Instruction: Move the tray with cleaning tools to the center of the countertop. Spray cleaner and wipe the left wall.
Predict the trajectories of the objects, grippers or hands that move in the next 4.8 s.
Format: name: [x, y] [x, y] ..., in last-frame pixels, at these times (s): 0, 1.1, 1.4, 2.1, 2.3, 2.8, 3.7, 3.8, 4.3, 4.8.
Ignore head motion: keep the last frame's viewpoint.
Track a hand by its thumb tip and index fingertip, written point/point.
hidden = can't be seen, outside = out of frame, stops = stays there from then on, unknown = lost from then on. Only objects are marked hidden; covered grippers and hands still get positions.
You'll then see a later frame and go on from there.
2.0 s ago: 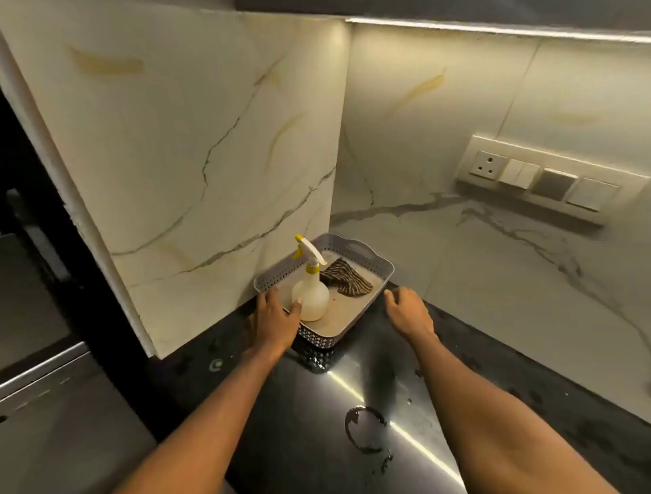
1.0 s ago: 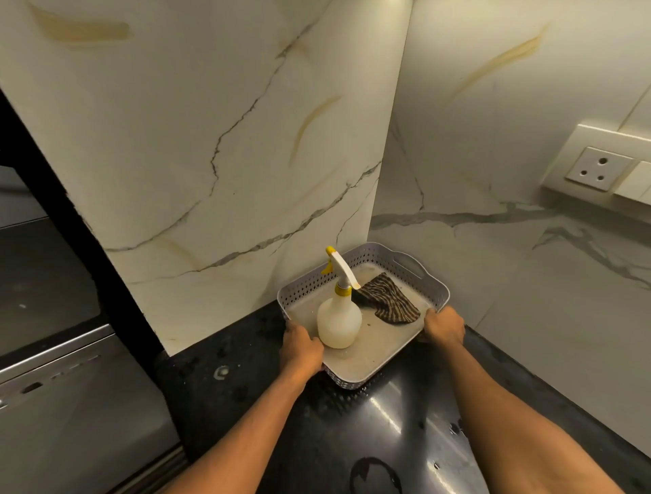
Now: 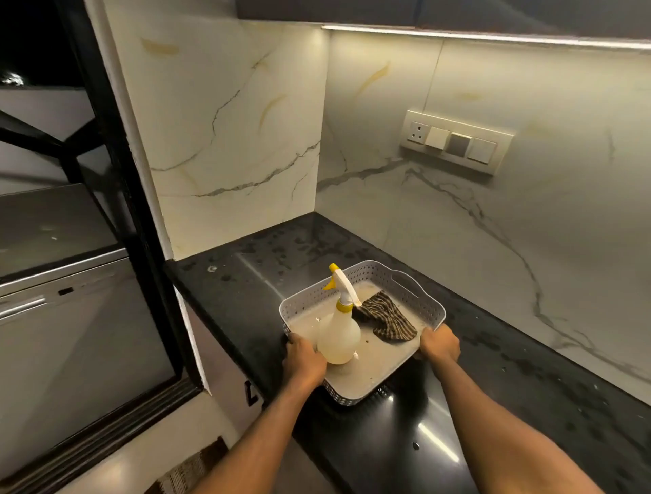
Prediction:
grey perforated plastic tray: [363, 332] [378, 339] stops
white spray bottle with yellow nozzle: [339, 326] [355, 342] [355, 339] [295, 273] [254, 262] [151, 173] [210, 147] [225, 148] [269, 165] [240, 216]
dark striped cloth: [387, 317] [385, 326] [382, 320] [390, 238] [359, 215] [306, 167] [317, 151] [326, 153] [350, 162] [331, 180]
left hand: [314, 353]/[292, 333] [370, 321]/[334, 290] [373, 315]/[341, 286] [311, 228]/[305, 222] [259, 209]/[252, 205] [156, 110]/[158, 121] [213, 93]/[212, 102] [230, 97]/[228, 105] [280, 116]/[278, 124] [252, 174]/[251, 182]
right hand: [429, 331]/[430, 337] [386, 333]/[381, 310] [389, 333]/[374, 314] [396, 252]/[403, 230] [365, 230]/[374, 208] [302, 185]/[314, 160] [315, 160]/[323, 143] [325, 160]/[333, 145] [350, 168]/[359, 155] [331, 188]/[340, 174]

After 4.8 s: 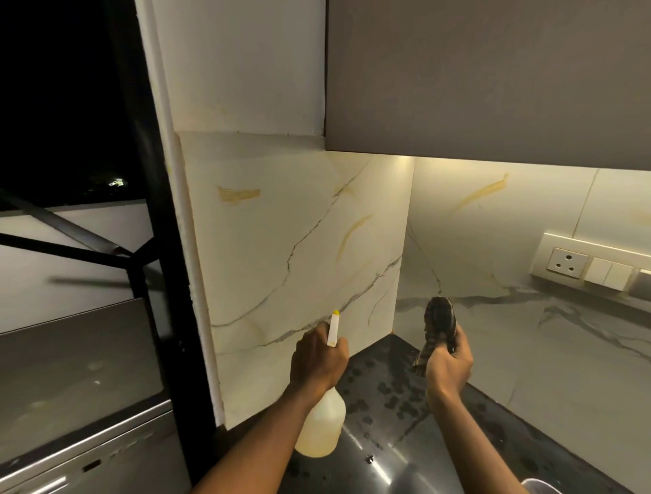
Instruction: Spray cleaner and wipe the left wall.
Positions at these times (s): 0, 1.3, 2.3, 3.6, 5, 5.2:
white spray bottle with yellow nozzle: [322, 399] [135, 332] [125, 298] [167, 282] [217, 279] [192, 289]
dark striped cloth: [438, 326] [295, 191] [302, 147] [326, 181] [289, 219] [321, 202]
left hand: [340, 336]/[336, 344] [147, 254]/[142, 266] [130, 219]/[131, 230] [178, 206]/[180, 217] [227, 211]/[226, 220] [196, 219]/[196, 231]
right hand: [443, 341]/[452, 319] [293, 207]/[306, 189] [286, 152]/[314, 142] [306, 189]/[328, 174] [282, 235]/[280, 211] [309, 214]/[320, 189]

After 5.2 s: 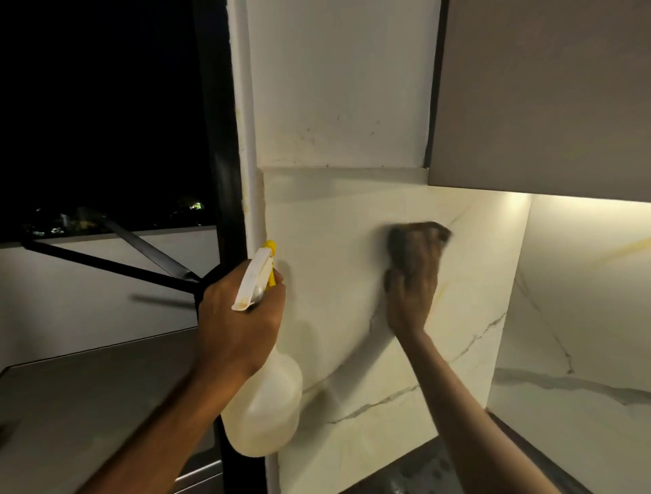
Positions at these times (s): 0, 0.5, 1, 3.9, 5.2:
white spray bottle with yellow nozzle: [263, 373] [190, 398] [172, 396] [325, 414] [314, 401]
dark striped cloth: [416, 249] [383, 299] [340, 377] [428, 286] [482, 291]
left hand: [277, 279]/[273, 290] [206, 312]/[219, 300] [201, 323]/[215, 318] [345, 350]/[350, 345] [333, 345]/[337, 338]
right hand: [400, 262]/[415, 232] [363, 303]/[392, 290] [322, 376]/[351, 369] [409, 299]/[437, 279] [468, 294]/[482, 288]

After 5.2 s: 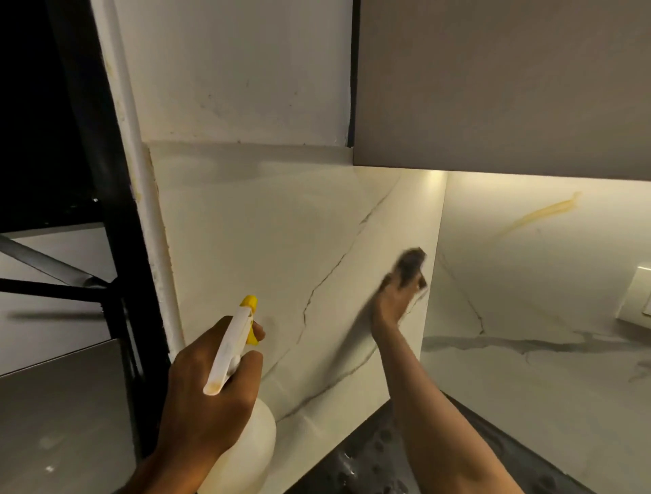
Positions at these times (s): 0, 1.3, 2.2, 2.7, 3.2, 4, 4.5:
white spray bottle with yellow nozzle: [238, 420] [306, 356] [223, 437] [137, 475] [214, 430] [201, 459] [205, 482]
dark striped cloth: [409, 268] [424, 228] [317, 265] [288, 209] [321, 196] [343, 218] [360, 246]
left hand: [257, 350]/[262, 341] [320, 297]/[323, 295] [239, 342]/[249, 343] [156, 342]/[170, 356] [224, 329]/[238, 325] [202, 348]/[215, 339] [202, 369]/[209, 380]
right hand: [397, 272]/[408, 265] [415, 235]/[430, 224] [299, 292]/[313, 255] [260, 240]/[280, 195] [303, 227]/[315, 186] [318, 242]/[342, 209] [348, 271]/[355, 236]

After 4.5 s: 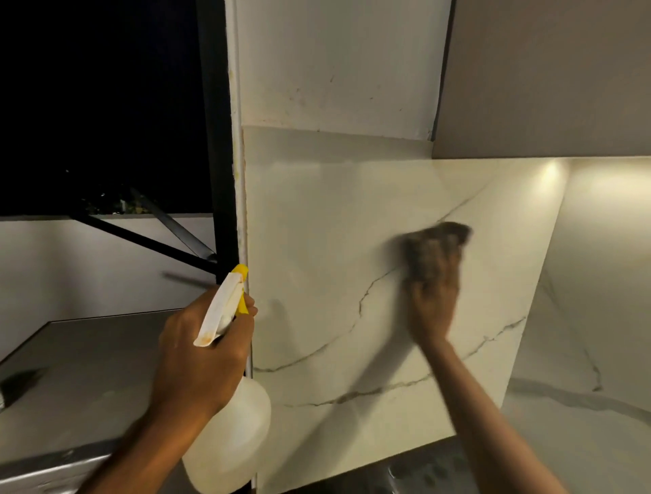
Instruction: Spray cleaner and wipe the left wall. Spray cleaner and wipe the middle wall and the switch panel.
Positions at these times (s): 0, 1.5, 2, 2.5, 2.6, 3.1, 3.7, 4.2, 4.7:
white spray bottle with yellow nozzle: [229, 401] [227, 454] [164, 471] [184, 445] [208, 445] [309, 412] [384, 387] [398, 388] [422, 392]
dark striped cloth: [434, 250] [389, 333] [311, 333] [366, 353] [367, 391] [431, 391] [482, 404] [487, 414] [600, 414]
left hand: [246, 310]/[251, 322] [242, 373]/[251, 368] [180, 378]/[199, 367] [204, 362]/[222, 358] [229, 364]/[244, 360] [332, 347]/[339, 347] [411, 337]/[414, 336] [427, 340]/[427, 339] [450, 341]/[456, 336]
right hand: [417, 274]/[429, 238] [361, 349]/[393, 325] [285, 359]/[314, 326] [346, 361]/[379, 351] [354, 393]/[387, 385] [419, 391]/[439, 391] [473, 392]/[473, 398] [487, 405]/[483, 406] [579, 396]/[596, 400]

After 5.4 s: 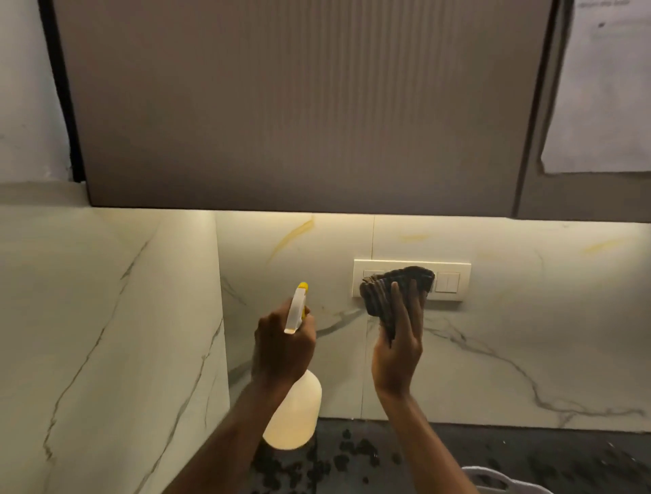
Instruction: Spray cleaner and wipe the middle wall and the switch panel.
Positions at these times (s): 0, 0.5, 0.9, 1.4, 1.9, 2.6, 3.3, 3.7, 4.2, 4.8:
white spray bottle with yellow nozzle: [293, 385] [282, 334] [270, 376] [298, 450] [258, 444] [231, 363] [227, 350] [234, 363] [239, 362] [227, 379]
dark striped cloth: [397, 293] [420, 276] [409, 287] [408, 319] [384, 316] [339, 219] [292, 213] [247, 221] [326, 238] [248, 256]
left hand: [304, 314]/[308, 323] [288, 274]/[292, 279] [286, 322]/[283, 329] [315, 388]/[311, 395] [267, 383]/[267, 395] [235, 305]/[234, 313] [227, 304]/[229, 310] [233, 318]/[236, 324] [238, 314]/[242, 315] [225, 326]/[227, 332]
right hand: [383, 313]/[397, 288] [407, 300]/[421, 272] [394, 309]/[411, 282] [395, 340]/[413, 312] [374, 338]/[387, 308] [316, 224]/[330, 199] [270, 215]/[278, 193] [235, 241]/[222, 219] [311, 250]/[311, 223] [243, 275]/[226, 255]

